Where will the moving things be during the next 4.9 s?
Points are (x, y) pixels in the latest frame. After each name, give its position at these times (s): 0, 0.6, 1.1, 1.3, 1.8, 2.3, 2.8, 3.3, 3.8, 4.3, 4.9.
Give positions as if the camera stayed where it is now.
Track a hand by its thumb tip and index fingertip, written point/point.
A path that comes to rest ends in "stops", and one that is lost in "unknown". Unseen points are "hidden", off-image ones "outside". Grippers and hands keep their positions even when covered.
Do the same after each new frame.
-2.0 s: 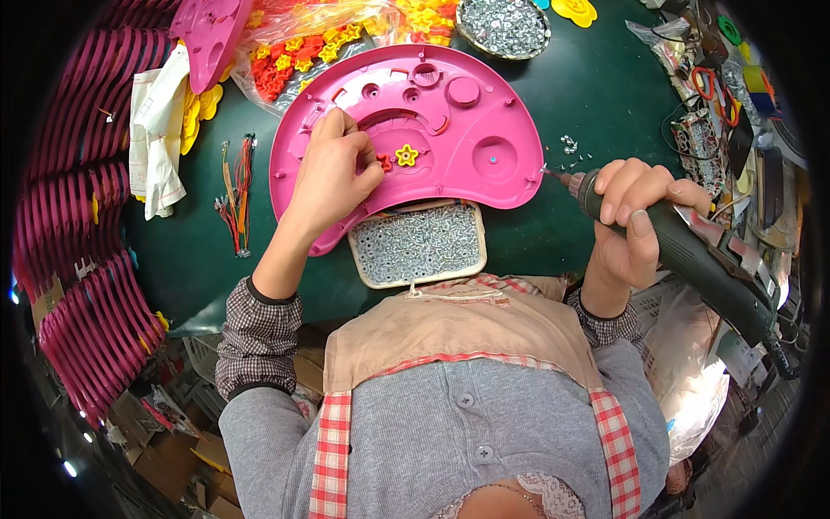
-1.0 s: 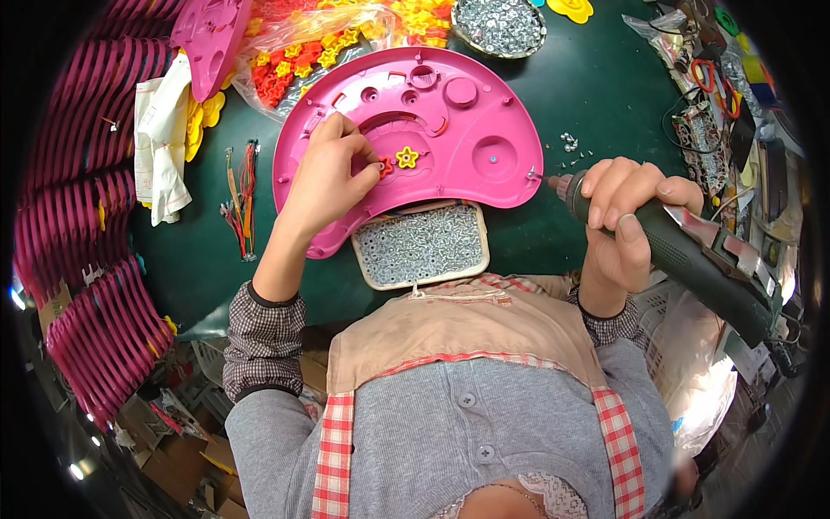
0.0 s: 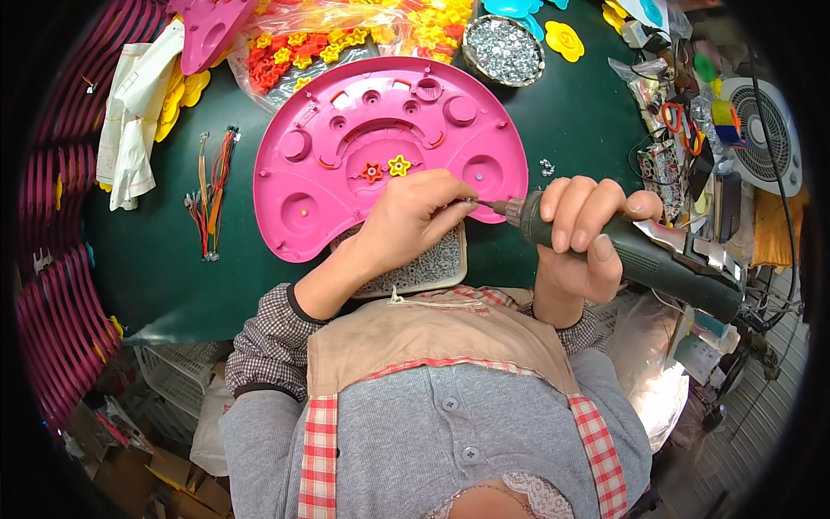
black electric screwdriver: (635, 250) (617, 220) (592, 191) (627, 233) (535, 243) (554, 282) (392, 235) (335, 180) (324, 216) (399, 229) (517, 206)
orange circuit board with wires: (215, 208) (215, 208) (215, 208) (215, 208) (215, 208) (215, 208) (215, 208) (215, 208) (215, 208) (215, 208) (69, 229)
left hand: (466, 207)/(471, 198) (440, 214)/(437, 197) (439, 213)/(437, 196) (423, 206)/(423, 184) (404, 243)/(401, 234) (420, 248)/(406, 241) (310, 255)/(296, 254) (303, 251)/(297, 241) (310, 247)/(302, 239) (333, 242)/(312, 237) (67, 230)/(67, 216)
right hand: (589, 247)/(640, 198) (534, 180)/(577, 150) (502, 168)/(537, 144) (544, 213)/(604, 157) (445, 241)/(477, 197) (477, 279)/(530, 217) (310, 246)/(303, 193) (285, 211)/(276, 164) (288, 242)/(268, 168) (335, 256)/(342, 160) (438, 203)/(475, 122)

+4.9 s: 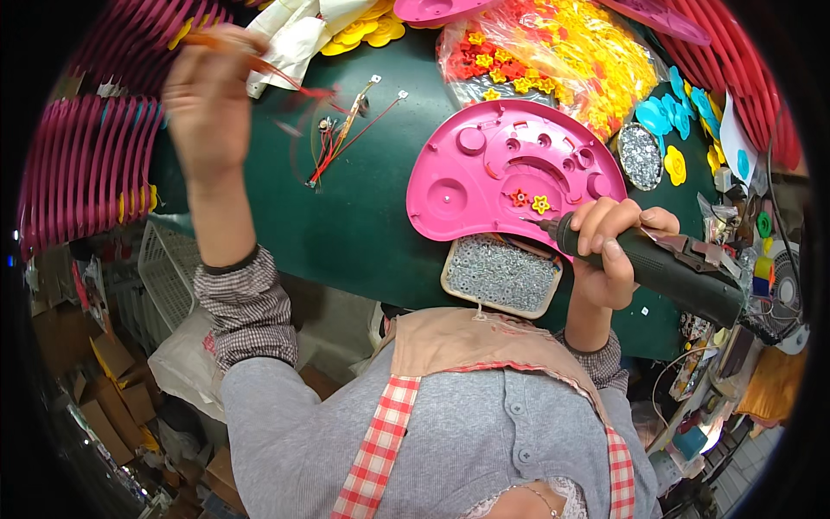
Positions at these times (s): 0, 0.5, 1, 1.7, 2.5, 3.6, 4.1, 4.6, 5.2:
black electric screwdriver: (655, 266) (682, 298) (665, 271) (659, 238) (677, 332) (632, 219) (672, 290) (660, 282) (664, 260)
orange circuit board with wires: (227, 49) (425, 94) (528, 202) (527, 201) (530, 200) (518, 200) stops
left hand: (227, 47)/(239, 34) (405, 100)/(426, 83) (529, 208)/(530, 197) (528, 205)/(532, 195) (538, 271)/(537, 261) (505, 200)/(492, 198) (517, 238)/(528, 211) (524, 247)/(550, 223) (505, 263)/(521, 212)
right hand: (605, 244)/(653, 207) (635, 264)/(682, 240) (607, 225)/(652, 214) (608, 211)/(644, 189) (638, 322)/(682, 294) (567, 191)/(603, 166) (622, 270)/(672, 238) (597, 263)/(648, 232) (595, 216)/(646, 194)

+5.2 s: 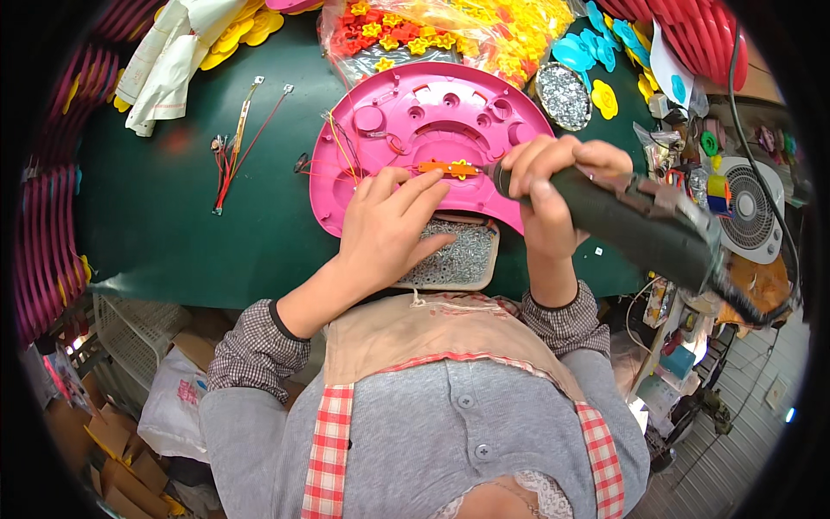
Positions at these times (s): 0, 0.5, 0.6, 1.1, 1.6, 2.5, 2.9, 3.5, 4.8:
black electric screwdriver: (616, 217) (548, 156) (540, 149) (625, 204) (619, 227) (664, 147) (682, 214) (684, 239) (635, 157)
left hand: (438, 239)/(443, 183) (440, 241)/(437, 187) (439, 240)/(438, 187) (300, 173)/(302, 149) (461, 144)/(476, 111) (503, 121)/(500, 112) (534, 158)/(540, 138) (521, 170)/(525, 158) (506, 132)/(509, 118)
right hand: (525, 179)/(584, 144) (453, 145)/(481, 105) (448, 143)/(474, 105) (571, 174)/(612, 140) (564, 197)/(598, 175) (619, 108)/(631, 108) (649, 180)/(686, 160) (659, 215)/(695, 192) (585, 120)/(610, 106)

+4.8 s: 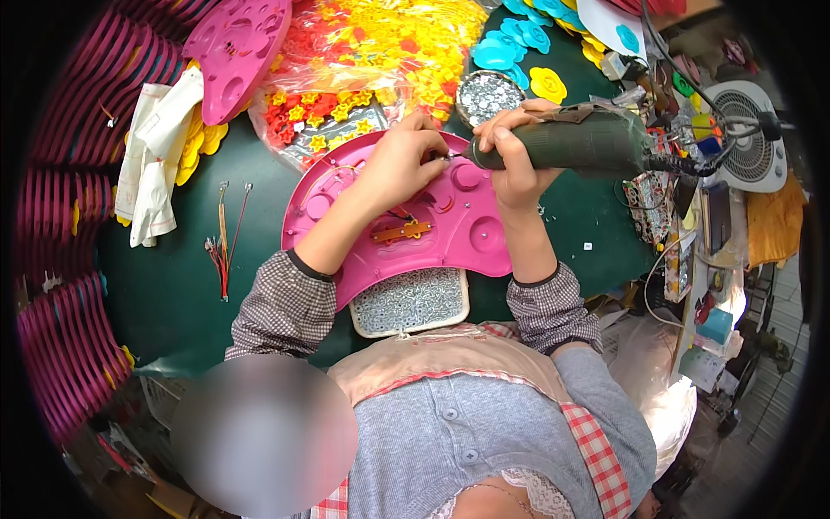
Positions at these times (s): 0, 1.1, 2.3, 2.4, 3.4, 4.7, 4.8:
black electric screwdriver: (568, 143) (603, 220) (612, 235) (605, 224) (535, 106) (637, 148) (637, 148)
left hand: (444, 163)/(443, 149) (467, 226)/(466, 204) (451, 208)/(442, 179) (451, 202)/(439, 169) (395, 178)/(401, 154) (352, 232)/(353, 219) (353, 230)/(352, 219)
right hand: (498, 128)/(523, 99) (537, 210)/(572, 161) (560, 210)/(611, 159) (548, 194)/(599, 147) (467, 121)/(485, 83) (409, 239)/(409, 206) (400, 227)/(403, 203)

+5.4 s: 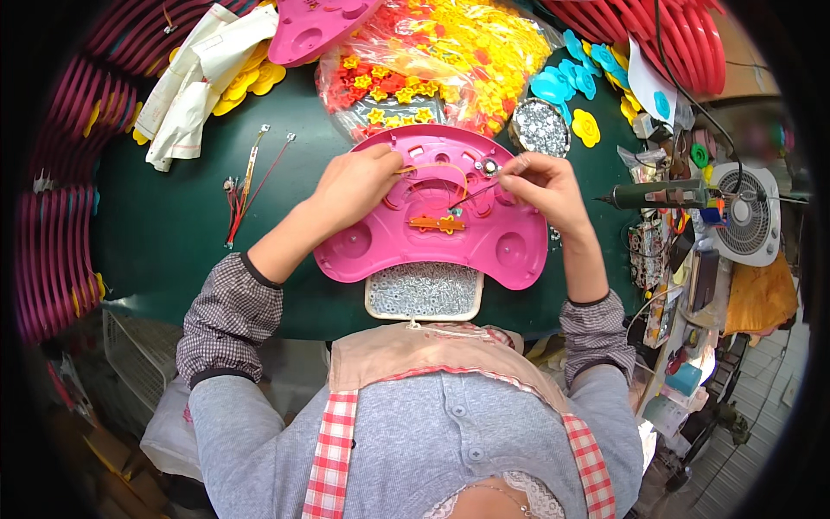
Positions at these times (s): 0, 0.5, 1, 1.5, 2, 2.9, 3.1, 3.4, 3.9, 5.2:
pink curved plastic toy panel: (432, 204) (432, 204) (432, 204) (432, 204) (432, 204) (432, 204) (425, 210) (425, 209) (296, 137) (135, 239)
orange circuit board with wires: (437, 223) (437, 223) (437, 223) (437, 223) (437, 223) (437, 223) (437, 223) (437, 223) (283, 170) (135, 239)
left hand: (395, 178)/(391, 170) (398, 187)/(399, 177) (406, 179)/(407, 170) (402, 184)/(401, 178) (395, 225)/(395, 216) (383, 275)/(375, 249) (383, 285)/(372, 261) (381, 279)/(378, 263) (259, 240)/(253, 235) (237, 112)/(234, 99)
right hand: (498, 183)/(497, 182) (496, 188)/(493, 179) (447, 165)/(441, 154) (471, 175)/(467, 170) (475, 191)/(479, 185) (473, 188)/(477, 179) (471, 189)/(476, 179) (469, 183)/(469, 173) (589, 182)/(589, 176) (571, 146)/(570, 119)

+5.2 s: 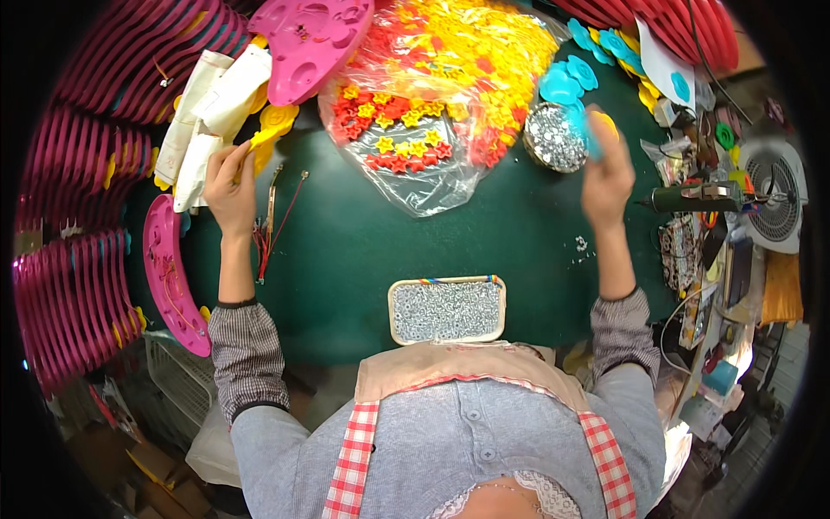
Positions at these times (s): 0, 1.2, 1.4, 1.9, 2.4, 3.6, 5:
pink curved plastic toy panel: (311, 36) (383, 47) (416, 61) (438, 176) (439, 189) (429, 218) (440, 211)
yellow plastic flower: (268, 136) (361, 269) (361, 269) (361, 269) (361, 269) hidden hidden
blue plastic flower: (591, 132) (509, 234) (509, 234) hidden hidden hidden hidden
left hand: (250, 152)/(245, 140) (277, 184)/(291, 167) (263, 145)/(290, 126) (329, 229)/(310, 196) (336, 230)/(320, 208) (349, 269)/(322, 241) (433, 260)/(430, 224)
right hand: (592, 152)/(587, 123) (452, 111)/(472, 113) (524, 119)/(531, 83) (528, 213)/(546, 175) (524, 228)/(542, 188) (529, 234)/(540, 192) (447, 107)/(439, 89)

